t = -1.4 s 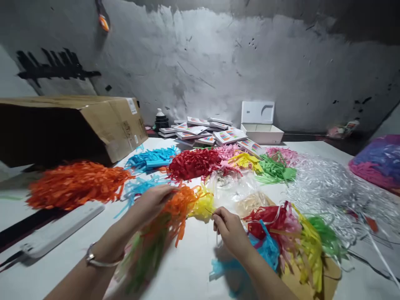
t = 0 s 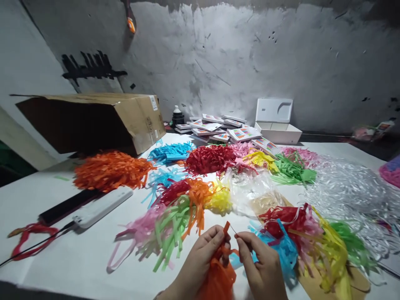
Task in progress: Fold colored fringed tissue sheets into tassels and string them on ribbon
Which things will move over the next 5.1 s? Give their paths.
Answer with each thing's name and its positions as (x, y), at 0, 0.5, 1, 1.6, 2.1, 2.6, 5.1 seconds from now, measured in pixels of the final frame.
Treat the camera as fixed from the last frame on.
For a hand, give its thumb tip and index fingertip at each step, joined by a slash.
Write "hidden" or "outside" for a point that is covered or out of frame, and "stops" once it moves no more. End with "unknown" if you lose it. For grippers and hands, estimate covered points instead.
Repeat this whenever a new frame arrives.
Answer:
orange tissue tassel: (219, 277) (216, 281) (217, 275) (221, 281) (222, 284) (219, 283) (264, 219)
green tissue tassel: (170, 227) (170, 227) (170, 227) (170, 227) (170, 227) (170, 227) (165, 238)
needle threaded with white ribbon: (234, 231) (231, 238) (233, 238) (234, 241) (236, 243) (235, 239) (208, 224)
left hand: (226, 229)/(227, 242) (225, 233)/(225, 242) (225, 236)/(221, 235) (229, 240)/(224, 239) (228, 240)/(225, 241) (233, 250)/(230, 254) (185, 206)/(192, 198)
right hand: (239, 244)/(232, 243) (239, 249)/(232, 246) (239, 253)/(233, 249) (242, 258)/(234, 252) (242, 258)/(236, 253) (238, 246)/(235, 251) (213, 227)/(210, 233)

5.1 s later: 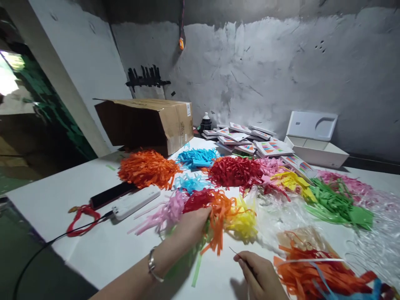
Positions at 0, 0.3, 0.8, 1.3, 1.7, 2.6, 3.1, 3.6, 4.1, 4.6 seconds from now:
green tissue tassel: (188, 254) (202, 257) (214, 294) outside outside outside outside stops
yellow tissue tassel: (242, 221) (242, 221) (242, 221) (242, 221) (242, 221) (242, 221) (248, 218) (235, 247) (243, 270) outside
needle threaded with white ribbon: (233, 251) (236, 254) (240, 245) (254, 264) (250, 284) (282, 277) (282, 260) (280, 281) (281, 276) (265, 284)
left hand: (209, 222)/(217, 214) (215, 233)/(215, 232) (189, 224)/(192, 209) (236, 272)/(238, 280) (242, 283)/(244, 293) outside (257, 224)/(257, 225) (239, 255)/(236, 246) (217, 252)/(214, 251) (235, 278)/(234, 294)
right hand: (240, 259)/(234, 263) (245, 263)/(234, 265) (248, 260)/(236, 258) (263, 292)/(253, 268) outside/(251, 294) (293, 277)/(289, 284) (285, 273)/(280, 282) outside/(273, 293) (281, 292)/(277, 295) outside

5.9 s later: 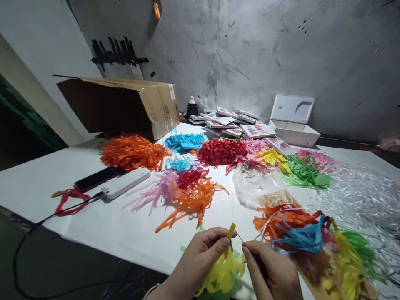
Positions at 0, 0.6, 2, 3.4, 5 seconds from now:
green tissue tassel: (220, 288) (220, 288) (285, 239) (293, 225) (293, 225)
yellow tissue tassel: (224, 268) (222, 264) (284, 210) (287, 206) (287, 206)
pink tissue tassel: (157, 190) (157, 190) (157, 190) (157, 190) (190, 174)
red tissue tassel: (191, 177) (191, 177) (191, 177) (195, 173) (178, 191)
needle threaded with white ribbon: (240, 238) (238, 239) (174, 182) (221, 214) (228, 207)
left hand: (233, 239)/(237, 240) (232, 236)/(231, 239) (171, 173)/(168, 181) (200, 177)/(206, 175) (186, 175)/(192, 174)
right hand: (246, 253)/(240, 256) (244, 252)/(238, 258) (312, 208)/(305, 209) (225, 220)/(223, 228) (234, 213)/(231, 213)

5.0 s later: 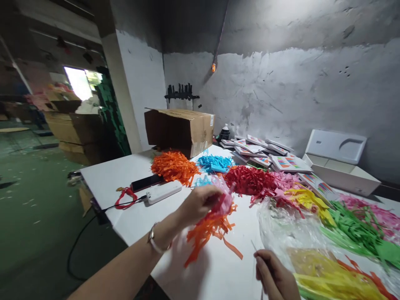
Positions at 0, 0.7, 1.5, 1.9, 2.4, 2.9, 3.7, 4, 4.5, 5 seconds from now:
pink tissue tassel: (222, 198) outside outside outside outside outside outside (276, 292) (298, 273) (298, 273)
red tissue tassel: (209, 212) outside outside outside outside outside outside outside outside outside
needle threaded with white ribbon: (254, 247) (273, 264) (274, 289) (274, 290) (273, 291) (272, 292) (269, 292) (244, 245) (271, 262) (269, 263)
left hand: (218, 199)/(222, 198) (243, 271)/(262, 276) (264, 278)/(266, 295) (267, 285)/(260, 293) (265, 283)/(258, 294) (263, 286)/(258, 296) (274, 298)/(272, 298) (247, 240)/(241, 249) (267, 272)/(264, 270) (261, 271)/(262, 287)
right hand: (262, 256)/(257, 255) (281, 276)/(274, 279) outside unknown

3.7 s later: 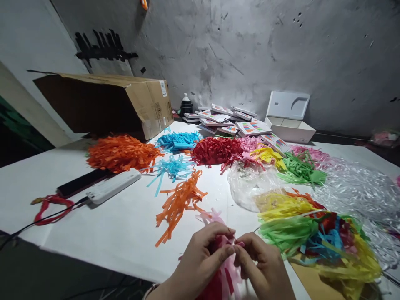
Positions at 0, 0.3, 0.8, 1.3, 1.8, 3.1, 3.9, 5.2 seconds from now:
pink tissue tassel: (228, 262) (240, 238) (261, 217) stops
red tissue tassel: (212, 285) (205, 262) (212, 270) (208, 267) (206, 258) (215, 239) (252, 232) (252, 232)
orange tissue tassel: (182, 198) (182, 198) (182, 198) (182, 198) (182, 198) (182, 198) (184, 194) (148, 186)
needle threaded with white ribbon: (234, 241) (209, 213) (235, 218) (232, 220) (232, 230) (229, 231) (219, 217) (219, 218)
left hand: (237, 245)/(236, 244) (210, 208)/(207, 217) (230, 227)/(230, 225) (225, 229)/(229, 239) (222, 227)/(224, 229) (210, 215)/(209, 226) (195, 195)/(192, 201) (177, 163)/(176, 160)
right hand: (235, 245)/(232, 255) (267, 236)/(264, 239) (238, 231)/(231, 227) (240, 231)/(234, 227) (237, 241)/(230, 239) (250, 241)/(244, 241) (227, 225)/(225, 231) (225, 227)/(222, 226)

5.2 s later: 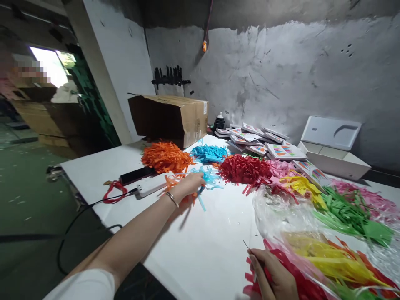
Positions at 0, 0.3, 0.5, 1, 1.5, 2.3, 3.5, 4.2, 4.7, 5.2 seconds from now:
orange tissue tassel: (182, 190) (190, 197) (205, 231) outside outside outside outside outside outside (280, 268)
light blue tissue tassel: (208, 178) (205, 188) (227, 223) (240, 296) outside outside outside outside outside outside
needle threaded with white ribbon: (246, 245) (251, 242) (254, 240) (255, 260) (256, 264) (305, 266) (260, 269) (256, 267) (249, 268) (224, 194)
left hand: (209, 174)/(208, 170) (217, 182)/(217, 181) (233, 211)/(234, 216) (248, 255)/(249, 266) (251, 264)/(252, 280) (248, 299)/(263, 287) (250, 256)/(248, 263) (247, 266)/(251, 270) (255, 277)/(258, 273) (217, 180)/(216, 187)

